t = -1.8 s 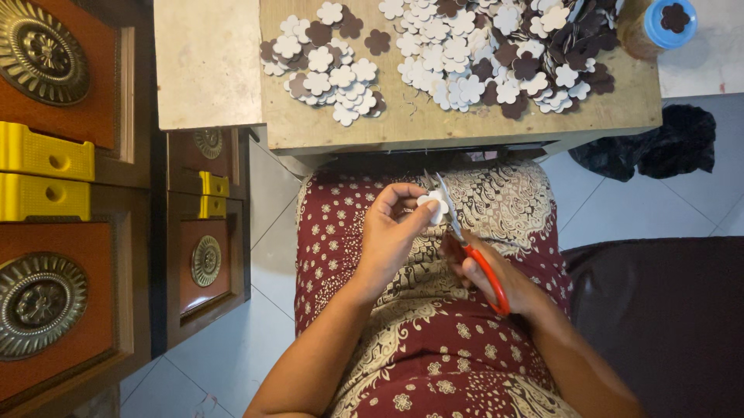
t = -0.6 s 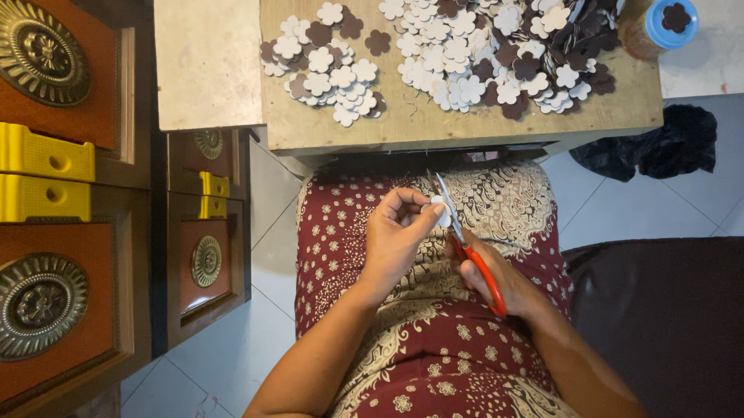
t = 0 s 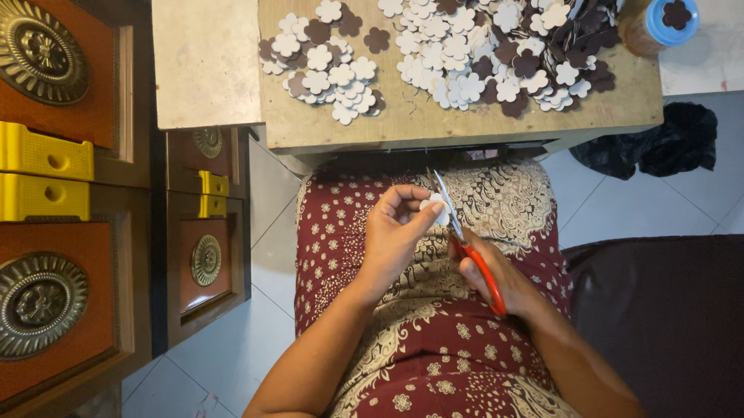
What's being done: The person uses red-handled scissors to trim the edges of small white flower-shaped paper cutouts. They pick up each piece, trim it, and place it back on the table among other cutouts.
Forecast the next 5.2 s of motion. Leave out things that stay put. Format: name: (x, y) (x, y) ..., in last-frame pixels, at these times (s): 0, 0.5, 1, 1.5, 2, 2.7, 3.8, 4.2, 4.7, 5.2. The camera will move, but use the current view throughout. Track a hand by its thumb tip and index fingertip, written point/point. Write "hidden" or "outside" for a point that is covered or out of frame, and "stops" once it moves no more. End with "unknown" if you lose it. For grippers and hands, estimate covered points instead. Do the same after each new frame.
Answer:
white paper flower cutout: (436, 209) (439, 213) (437, 211) (430, 211) (426, 211) (430, 212) (424, 212) (423, 212) (412, 199) (417, 199)
left hand: (435, 206)/(428, 197) (440, 210)/(435, 200) (437, 208)/(434, 196) (429, 206)/(426, 193) (427, 205)/(425, 193) (432, 206)/(428, 195) (428, 208)/(417, 194) (427, 208)/(416, 195) (422, 204)/(410, 185) (427, 205)/(417, 186)
right hand: (470, 264)/(452, 254) (468, 266)/(444, 230) (472, 265)/(450, 254) (472, 266)/(460, 265) (472, 265)/(450, 250) (464, 260)/(444, 246) (467, 266)/(449, 255) (462, 264)/(451, 245) (463, 260)/(457, 261) (459, 260)/(448, 247)

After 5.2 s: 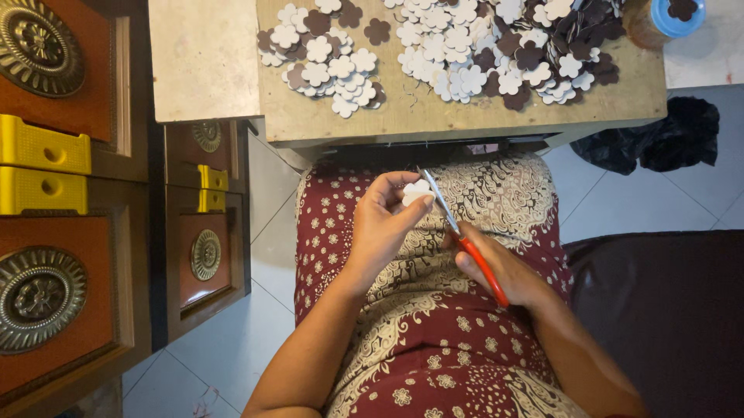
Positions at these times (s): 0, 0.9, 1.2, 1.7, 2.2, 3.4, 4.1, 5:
left hand: (428, 200)/(417, 180) (424, 201)/(412, 183) (419, 198)/(410, 183) (407, 185)/(418, 177) (427, 200)/(422, 185) stops
right hand: (460, 255)/(448, 242) (462, 260)/(461, 258) (463, 260)/(461, 260) (468, 250)/(453, 248) (465, 254)/(449, 247) (467, 258)/(446, 239) (464, 260)/(446, 246) (470, 260)/(451, 248)

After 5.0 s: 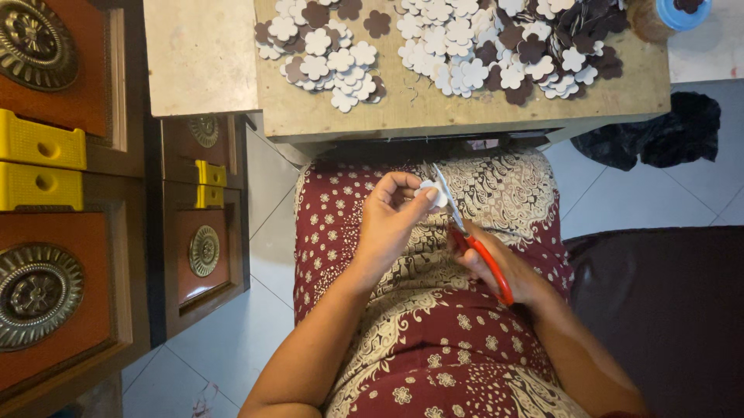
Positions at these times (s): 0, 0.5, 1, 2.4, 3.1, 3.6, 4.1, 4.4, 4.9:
white paper flower cutout: (431, 194) (447, 197) (447, 197) (436, 204) (420, 202) stops
left hand: (429, 192)/(423, 187) (443, 201)/(441, 199) (443, 202)/(440, 200) (435, 203)/(434, 193) (423, 197)/(420, 187) stops
right hand: (470, 256)/(451, 244) (478, 253)/(446, 241) (475, 255)/(449, 231) (472, 258)/(447, 235) (467, 257)/(456, 258) (464, 254)/(444, 245) (462, 254)/(444, 231) (463, 254)/(446, 233) (467, 256)/(452, 251)

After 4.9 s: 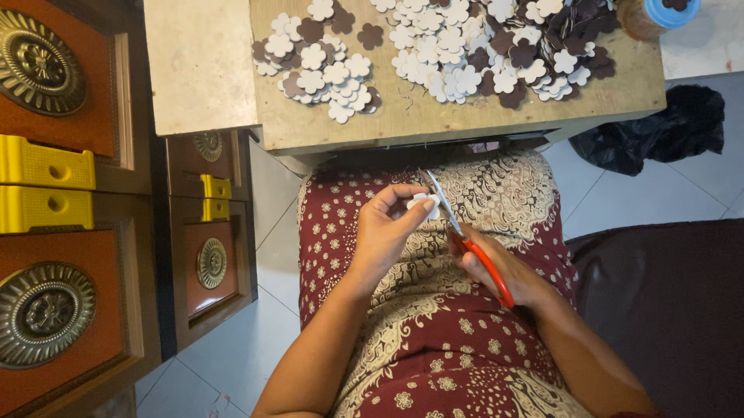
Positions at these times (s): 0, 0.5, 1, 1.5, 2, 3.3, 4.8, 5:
white paper flower cutout: (424, 206) (419, 203) (418, 196) (421, 200) (417, 196) (420, 194) (441, 201) (438, 201)
left hand: (427, 203)/(425, 191) (422, 203)/(413, 188) (425, 200)/(413, 181) (429, 205)/(416, 185) (420, 200)/(412, 187) (414, 198)/(405, 183) (437, 203)/(434, 201) (434, 200)/(433, 193)

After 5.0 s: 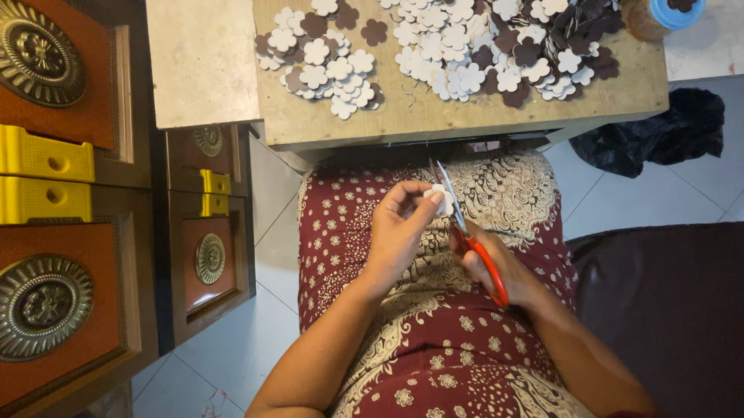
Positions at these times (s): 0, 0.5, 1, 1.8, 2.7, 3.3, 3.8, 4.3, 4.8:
white paper flower cutout: (438, 200) (440, 205) (443, 207) (432, 206) (421, 197) (425, 194) (424, 194) (418, 194) (423, 189)
left hand: (435, 198)/(434, 191) (438, 204)/(437, 193) (440, 205)/(438, 196) (429, 201)/(427, 190) (424, 197)/(409, 166) (426, 194)/(413, 175) (425, 194)/(412, 175) (420, 194)/(402, 168) (427, 197)/(414, 175)
right hand: (471, 256)/(452, 248) (473, 260)/(449, 220) (472, 258)/(447, 220) (471, 258)/(458, 254) (464, 257)/(447, 249) (464, 256)/(445, 240) (467, 257)/(456, 254) (465, 257)/(461, 259) (466, 255)/(457, 251)

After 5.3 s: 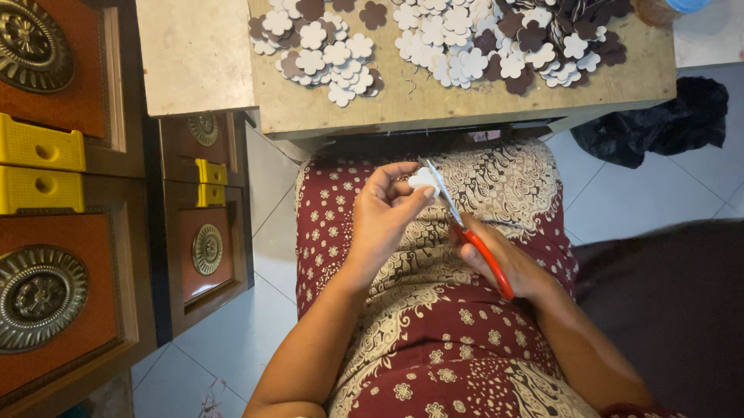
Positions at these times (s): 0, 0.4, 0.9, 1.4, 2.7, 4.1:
white paper flower cutout: (424, 182) (424, 182) (423, 181) (446, 187) (446, 190) (438, 195)
left hand: (426, 191)/(415, 169) (421, 188)/(408, 165) (415, 180)/(400, 157) (437, 189)/(440, 181) (439, 196)/(438, 194) (436, 193)/(436, 185)

